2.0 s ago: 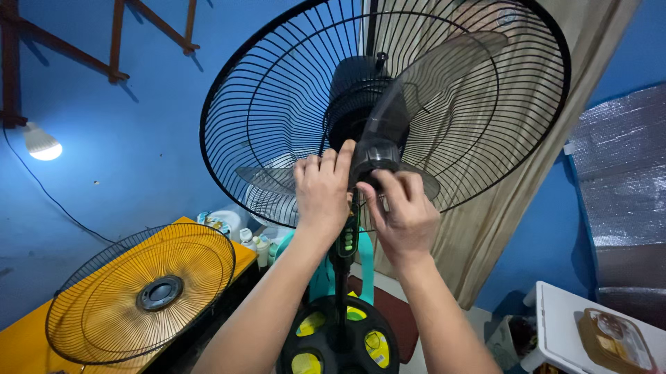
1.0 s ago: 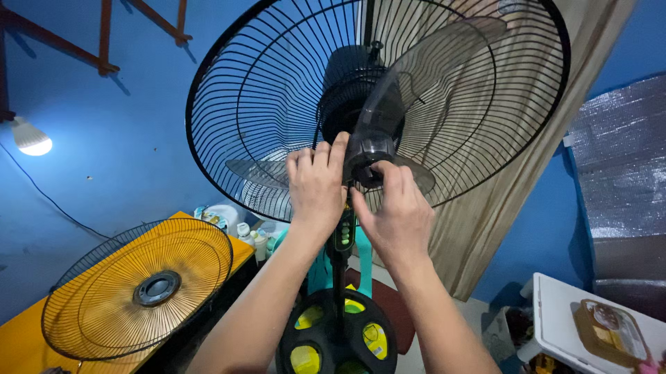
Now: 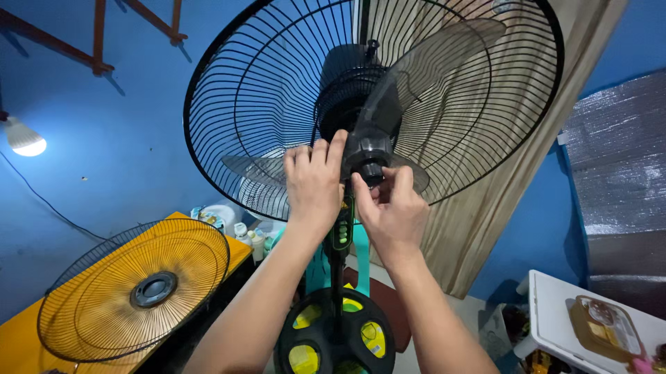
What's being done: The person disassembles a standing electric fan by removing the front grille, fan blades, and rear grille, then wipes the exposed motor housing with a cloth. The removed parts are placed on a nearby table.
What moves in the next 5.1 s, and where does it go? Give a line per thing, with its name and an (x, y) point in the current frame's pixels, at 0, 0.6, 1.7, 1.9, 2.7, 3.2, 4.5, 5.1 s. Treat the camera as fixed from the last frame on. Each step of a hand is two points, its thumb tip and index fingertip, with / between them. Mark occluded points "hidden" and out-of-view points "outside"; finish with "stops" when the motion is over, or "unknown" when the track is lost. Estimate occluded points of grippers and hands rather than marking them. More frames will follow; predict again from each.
left hand: (337, 180)/(339, 131) (337, 176)/(344, 132) (343, 181)/(347, 129) (345, 178)/(347, 128) (339, 181)/(345, 129) (339, 177)/(344, 129) (384, 177)/(349, 160) (383, 187)/(350, 161)
right hand: (356, 175)/(384, 172) (384, 177)/(359, 188) (385, 166)/(401, 161) (362, 182)/(385, 160) (383, 164)/(390, 164) (362, 176)/(387, 181) (384, 167)/(390, 164) (374, 182)/(374, 177)

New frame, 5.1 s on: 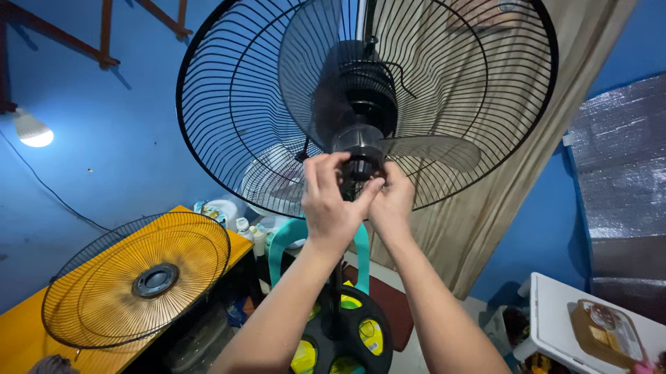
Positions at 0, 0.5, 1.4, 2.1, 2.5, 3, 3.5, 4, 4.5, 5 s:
small black blade cap: (360, 167) (354, 165) (334, 170) (326, 169) (325, 168) (324, 169) (287, 170) (267, 179) (195, 226) (198, 290)
translucent three-blade fan propeller: (359, 144) (354, 144) (336, 146) (333, 144) (334, 145) (333, 146) (331, 151) (326, 162) stops
left hand: (377, 181)/(345, 154) (357, 183)/(364, 161) (324, 156)/(345, 188) (346, 176)/(314, 169) (338, 176)/(318, 159) (340, 171)/(314, 157) (305, 180)/(281, 149) (284, 189)/(266, 162) (212, 235)/(192, 222) (176, 316)/(146, 307)
right hand: (370, 177)/(370, 172) (359, 172)/(362, 172) (360, 169)/(364, 166) (365, 166)/(365, 159) (364, 165)/(366, 161) (363, 165)/(366, 163) (362, 168)/(366, 165) (365, 171)/(370, 173) (220, 227)/(221, 223) (205, 288)/(209, 293)

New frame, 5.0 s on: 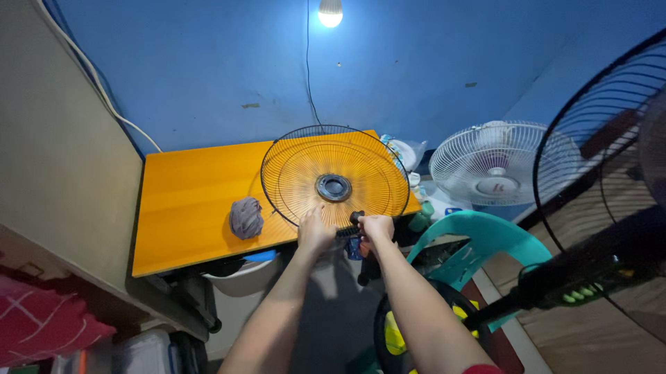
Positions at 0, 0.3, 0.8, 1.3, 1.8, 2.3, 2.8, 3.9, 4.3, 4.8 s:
small black blade cap: (357, 218) (343, 212) (339, 186) stops
translucent three-blade fan propeller: outside outside outside outside outside outside outside (338, 187) (326, 187) (317, 182)
left hand: (335, 227)/(320, 204) (335, 222)/(320, 204) (413, 196)/(407, 183) (619, 264)/(587, 211) outside outside outside (320, 218)/(302, 192) (302, 217)/(303, 201) (309, 221)/(303, 193)
right hand: (360, 219)/(360, 225) (351, 215)/(353, 213) (412, 200)/(408, 195) outside outside outside outside (405, 203)/(396, 210) (382, 212)/(381, 207) (364, 210)/(379, 203)

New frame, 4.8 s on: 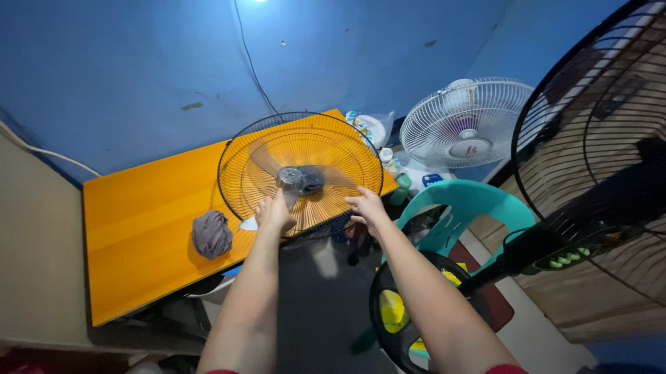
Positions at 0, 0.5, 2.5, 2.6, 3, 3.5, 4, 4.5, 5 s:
left hand: (290, 221)/(278, 193) (300, 208)/(282, 175) (588, 104)/(537, 68) (571, 103)/(512, 69) (529, 149)/(528, 139) (521, 153)/(523, 143) (517, 152)/(519, 143) stops
right hand: (346, 200)/(360, 188) (339, 198)/(346, 186) outside outside outside outside outside outside outside

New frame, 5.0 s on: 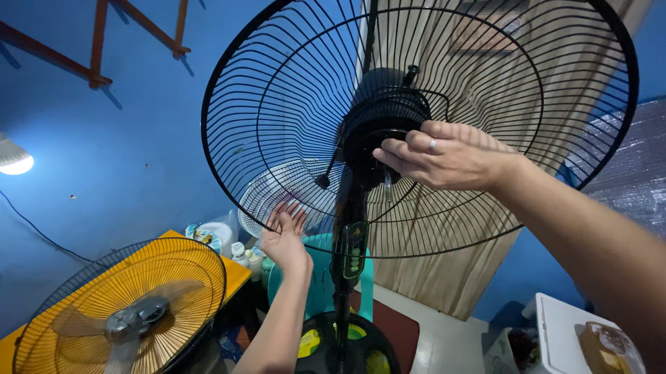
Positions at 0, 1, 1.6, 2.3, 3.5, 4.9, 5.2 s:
black grille lock nut: (390, 152) (380, 134) (379, 133) (380, 134) (377, 133) (378, 139) (382, 140)
right hand: (416, 153)/(376, 147) (395, 154)/(372, 131) (399, 143)/(357, 131) (405, 142)/(369, 122) (410, 135)/(368, 128) (409, 156)/(373, 157) (397, 162)/(396, 113)

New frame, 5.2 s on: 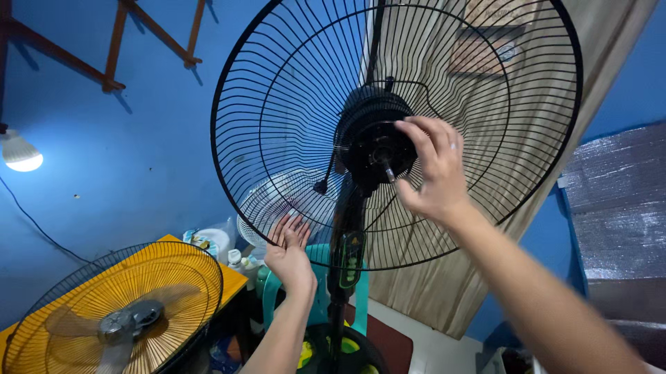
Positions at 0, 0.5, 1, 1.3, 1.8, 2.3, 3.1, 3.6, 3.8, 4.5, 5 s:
right hand: (398, 174)/(399, 127) (375, 171)/(393, 144) (362, 170)/(403, 140) (385, 174)/(372, 145) (385, 172)/(399, 145) (366, 167)/(406, 140) (378, 171)/(381, 139) (370, 168)/(393, 142) (379, 176)/(382, 138) (356, 171)/(398, 141) (383, 173)/(392, 139)

